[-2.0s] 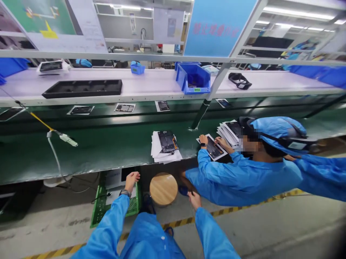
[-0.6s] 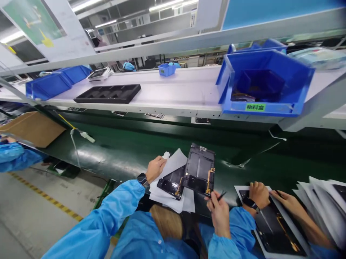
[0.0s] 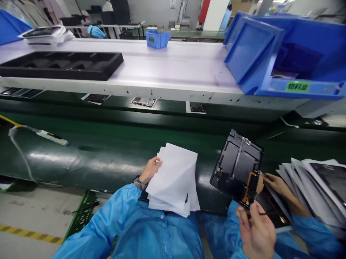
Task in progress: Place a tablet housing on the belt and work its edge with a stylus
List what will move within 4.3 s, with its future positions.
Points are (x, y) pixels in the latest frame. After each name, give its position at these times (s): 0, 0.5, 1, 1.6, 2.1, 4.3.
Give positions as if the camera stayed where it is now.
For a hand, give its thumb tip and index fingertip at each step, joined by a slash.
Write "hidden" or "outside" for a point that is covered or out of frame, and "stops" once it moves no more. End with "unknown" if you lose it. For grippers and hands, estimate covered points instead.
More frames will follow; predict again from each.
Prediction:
black tablet housing with orange flex cable: (237, 168) (180, 174) (173, 177) (173, 172) (164, 168) (137, 159)
stack of tablet housings and white sheets: (174, 182) (174, 182) (174, 182) (170, 184) (161, 180) (136, 161)
white protective sheet: (172, 175) (170, 179) (172, 178) (172, 174) (162, 170) (137, 160)
black stylus: (259, 214) (201, 201) (214, 204) (198, 193) (185, 194) (171, 168)
left hand: (166, 162)/(162, 163) (162, 162)/(159, 165) (154, 167)/(156, 168) (164, 168)/(172, 176) (159, 165)/(161, 172) (148, 126)/(151, 135)
right hand: (250, 204)/(248, 203) (194, 195)/(190, 194) (210, 193)/(208, 192) (191, 190)/(188, 188) (181, 190)/(176, 186) (165, 164)/(160, 166)

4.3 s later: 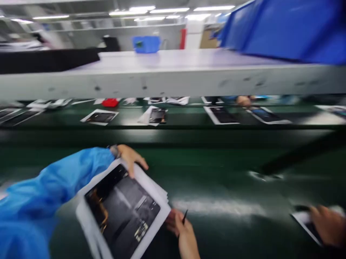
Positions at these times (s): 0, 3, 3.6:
black tablet housing with orange flex cable: (123, 209) (130, 203) (114, 208)
stack of tablet housings and white sheets: (120, 214) (129, 223) (113, 219)
white protective sheet: (123, 211) (132, 207) (117, 210)
black stylus: (184, 217) hidden (169, 204)
left hand: (140, 146)/(145, 160) (99, 222)/(114, 219) (79, 219)/(83, 221)
right hand: (174, 212)/(165, 212) (153, 209)/(154, 205) (161, 202)/(157, 207)

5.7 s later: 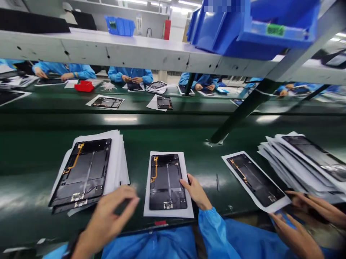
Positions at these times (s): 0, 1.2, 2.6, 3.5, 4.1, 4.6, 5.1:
left hand: (131, 196)/(132, 198) (156, 158)/(155, 159) (174, 212)/(179, 205) (171, 213)/(175, 202) (172, 208)/(165, 190) stops
right hand: (179, 179)/(180, 178) (202, 193)/(200, 188) (193, 198)/(191, 202) (193, 198)/(192, 201) (194, 200)/(193, 203) stops

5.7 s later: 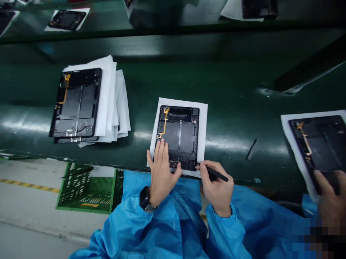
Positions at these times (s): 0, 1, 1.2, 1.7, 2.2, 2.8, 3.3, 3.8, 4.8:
black stylus: (214, 172) (217, 171) (215, 170) (217, 169) (215, 170) (214, 171) (206, 173) (202, 170) (202, 172)
left hand: (176, 162)/(169, 143) (175, 162)/(169, 143) (175, 163)/(169, 144) (175, 166)/(171, 153) (176, 163)/(170, 148) stops
right hand: (202, 167)/(200, 165) (202, 165)/(200, 164) (202, 164)/(201, 164) (203, 163)/(202, 163) (202, 164)/(201, 163) (201, 165)/(200, 163) (194, 168)/(191, 168) (190, 166)/(188, 167) (190, 168)/(188, 168)

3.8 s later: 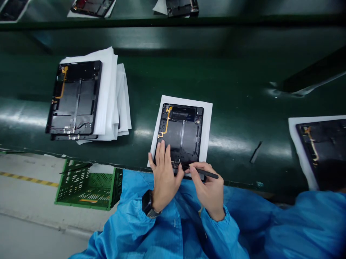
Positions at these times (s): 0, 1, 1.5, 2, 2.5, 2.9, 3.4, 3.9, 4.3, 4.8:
black stylus: (204, 172) (204, 174) (207, 173) (206, 176) (205, 176) (204, 178) (203, 179) (203, 181) (207, 179) (205, 177)
right hand: (192, 168)/(190, 168) (192, 169)/(190, 169) (194, 168)/(192, 168) (193, 170)/(191, 170) (192, 172)/(191, 170) (191, 174)/(190, 172) (191, 175)/(189, 171) (191, 176)/(188, 172) (193, 174)/(192, 171) (193, 174)/(190, 170)

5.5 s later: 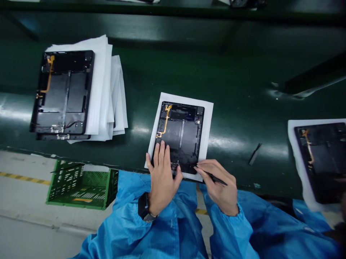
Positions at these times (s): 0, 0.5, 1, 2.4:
black stylus: (212, 176) (212, 176) (219, 174) (218, 173)
right hand: (198, 171)/(197, 171) (198, 171)/(197, 171) (205, 169)/(203, 171) (202, 169)/(201, 171)

